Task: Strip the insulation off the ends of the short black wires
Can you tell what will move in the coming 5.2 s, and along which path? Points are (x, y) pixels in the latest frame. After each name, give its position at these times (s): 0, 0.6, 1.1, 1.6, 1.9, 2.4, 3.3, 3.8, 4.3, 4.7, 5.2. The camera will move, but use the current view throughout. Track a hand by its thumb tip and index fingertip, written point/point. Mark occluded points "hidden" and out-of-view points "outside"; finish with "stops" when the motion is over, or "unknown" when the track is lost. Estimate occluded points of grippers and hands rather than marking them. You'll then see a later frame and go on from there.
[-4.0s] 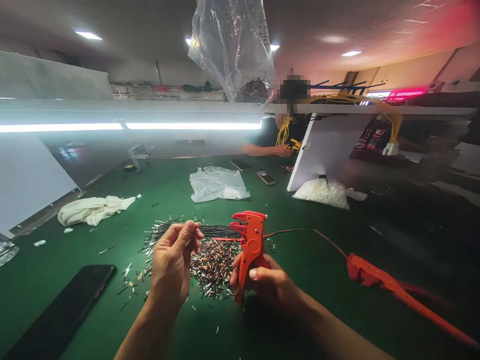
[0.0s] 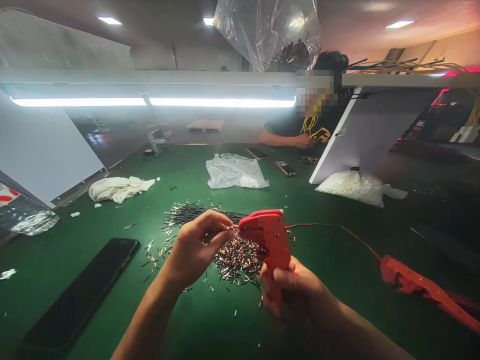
red-orange wire stripper: (275, 248) (271, 246) (280, 240) (291, 229) (284, 234) (287, 230) (287, 235) (277, 244) (274, 264) (274, 271) (269, 264)
left hand: (235, 234)/(234, 229) (233, 235)/(234, 240) (227, 231)/(233, 233) (248, 247)/(253, 256) (248, 248)/(251, 259) (260, 258)/(261, 268) (235, 261)/(249, 257) (220, 259)/(236, 257) (236, 262)/(246, 262) (241, 263)/(248, 270) (249, 266)/(256, 273)
right hand: (274, 272)/(269, 289) (267, 251)/(269, 278) (279, 264)/(263, 265) (275, 254)/(274, 244) (273, 255)/(272, 253) (278, 254)/(278, 249) (276, 258)/(271, 250) (285, 281)/(266, 269) (291, 310)/(264, 304) (289, 310)/(270, 316) (275, 267)/(264, 307)

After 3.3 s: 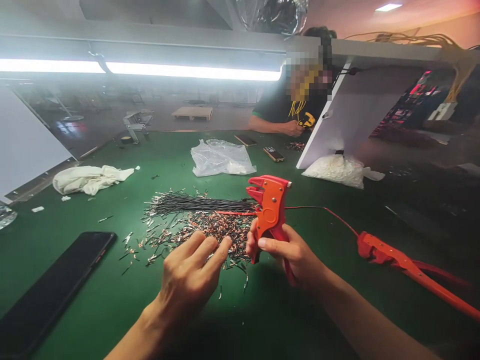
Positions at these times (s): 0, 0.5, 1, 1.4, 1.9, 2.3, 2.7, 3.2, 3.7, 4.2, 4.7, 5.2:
red-orange wire stripper: (270, 217) (259, 226) (255, 246) (255, 254) (251, 247) (248, 245) (250, 241) (260, 226) (270, 220) (262, 225) (259, 236) (256, 247)
short black wire: hidden hidden hidden hidden hidden hidden hidden hidden (238, 270) (227, 253) (159, 223) (155, 232)
left hand: (217, 247)/(230, 242) (199, 246)/(214, 242) (216, 248)/(226, 247) (222, 248)/(229, 254) (230, 251)/(237, 257) (228, 251)/(236, 256) (225, 245)/(232, 245) (228, 254)/(238, 250) (255, 280)/(250, 284) (236, 252)/(240, 253) (190, 217)/(196, 217) (191, 222)/(197, 218)
right hand: (258, 241)/(253, 233) (267, 262)/(247, 252) (271, 290)/(243, 287) (269, 291)/(249, 298) (256, 249)/(244, 290) (256, 238)/(243, 286) (253, 234)/(243, 267) (245, 246)/(247, 241) (252, 242)/(252, 235) (250, 252)/(247, 246) (256, 269)/(245, 265) (259, 283)/(244, 283)

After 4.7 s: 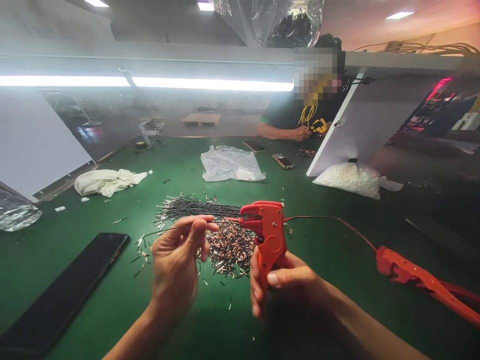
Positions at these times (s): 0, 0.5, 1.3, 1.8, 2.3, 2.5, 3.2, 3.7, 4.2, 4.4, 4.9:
red-orange wire stripper: (272, 246) (270, 257) (266, 258) (270, 258) (269, 254) (269, 247) (291, 230) (286, 237) (270, 230) (286, 216) (282, 230)
short black wire: (176, 228) (172, 237) (161, 249) (166, 255) (173, 243) hidden hidden hidden hidden hidden (257, 271)
left hand: (206, 223)/(210, 223) (206, 228)/(211, 224) (211, 233)/(218, 232) (208, 238)/(218, 237) (207, 237)/(211, 263) (205, 248)/(200, 272) (216, 243)/(220, 245) (239, 265)/(250, 265) (242, 276)/(246, 292) (236, 273)/(243, 273) (261, 283)/(254, 268)
right hand: (271, 280)/(258, 276) (274, 295)/(258, 294) (272, 294)/(258, 296) (269, 285)/(259, 299) (260, 272)/(262, 289) (262, 266)/(267, 284) (270, 256)/(266, 248) (269, 257)/(269, 252) (277, 249)/(270, 237) (279, 235)/(273, 228) (276, 266)/(266, 241)

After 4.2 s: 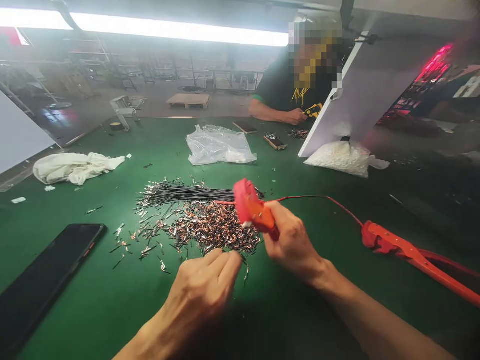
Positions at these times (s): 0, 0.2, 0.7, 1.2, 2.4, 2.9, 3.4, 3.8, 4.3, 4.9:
red-orange wire stripper: (259, 213) (275, 197) (271, 211) (270, 211) (251, 222) (246, 229) stops
left hand: (229, 262)/(233, 278) (223, 259)/(230, 258) (249, 267)/(241, 252) (228, 258)/(238, 256) (200, 232)/(209, 217) (204, 238)/(218, 234) (213, 241)/(227, 234) (219, 241)/(230, 241) (215, 238)/(223, 242) (183, 225)/(191, 217)
right hand: (267, 231)/(259, 220) (268, 218)/(263, 210) (265, 249)/(254, 224) (262, 267)/(236, 225) (284, 272)/(239, 267) (270, 240)/(240, 283) (261, 232)/(253, 275) (255, 237)/(249, 269) (249, 236)/(246, 268) (262, 260)/(237, 274)

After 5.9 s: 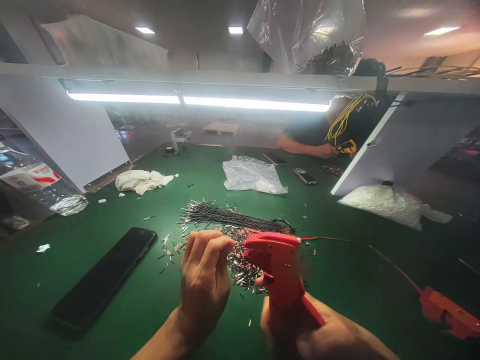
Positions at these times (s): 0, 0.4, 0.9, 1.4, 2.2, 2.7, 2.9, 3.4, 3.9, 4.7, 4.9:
red-orange wire stripper: (283, 282) (281, 284) (283, 280) (287, 272) (286, 274) (289, 266) (287, 268) (287, 269) (288, 273) (296, 273) (298, 273)
short black wire: hidden hidden hidden hidden (237, 241) (237, 241) (189, 234) (191, 235) (191, 235) (188, 235) (187, 238)
left hand: (223, 243)/(232, 247) (223, 245)/(233, 249) (225, 247)/(238, 252) (229, 242)/(238, 244) (231, 242)/(242, 245) (230, 244)/(239, 246) stops
right hand: (302, 357)/(270, 320) outside/(258, 297) (303, 343)/(278, 332) (298, 323)/(286, 324) (312, 328)/(278, 324) (311, 315)/(282, 317) (310, 317)/(280, 318) (308, 317)/(280, 320) (307, 319)/(282, 322) (313, 317)/(291, 317) (314, 320)/(286, 305)

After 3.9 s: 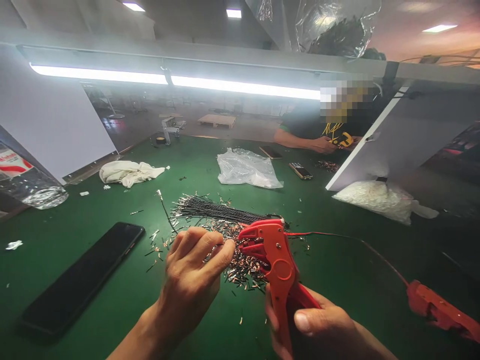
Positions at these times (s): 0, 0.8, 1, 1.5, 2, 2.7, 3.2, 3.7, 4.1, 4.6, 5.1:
red-orange wire stripper: (282, 272) (290, 271) (292, 272) (290, 269) (287, 268) (284, 274) (283, 274) (288, 278) (293, 278) (290, 263) (313, 246)
short black wire: (178, 233) (173, 232) (172, 236) (173, 244) (235, 243) (236, 244) (237, 246) (238, 246) (238, 246) (239, 247) (230, 239)
left hand: (215, 244)/(234, 248) (213, 244)/(232, 250) (216, 244)/(232, 247) (229, 245)/(238, 248) (227, 245)/(236, 249) (224, 248)/(235, 249) (226, 252)/(236, 252) (226, 252)/(240, 250) (228, 249)/(237, 249) (227, 255)/(237, 262) (224, 244)/(231, 247)
right hand: (301, 321)/(274, 323) (308, 319)/(284, 318) (308, 322)/(279, 305) (301, 309)/(277, 290) (303, 312)/(279, 323) (304, 326)/(273, 314) (303, 321)/(281, 325) (296, 324)/(264, 300) (295, 317)/(268, 295) (303, 297)/(291, 318) (327, 285)/(288, 265)

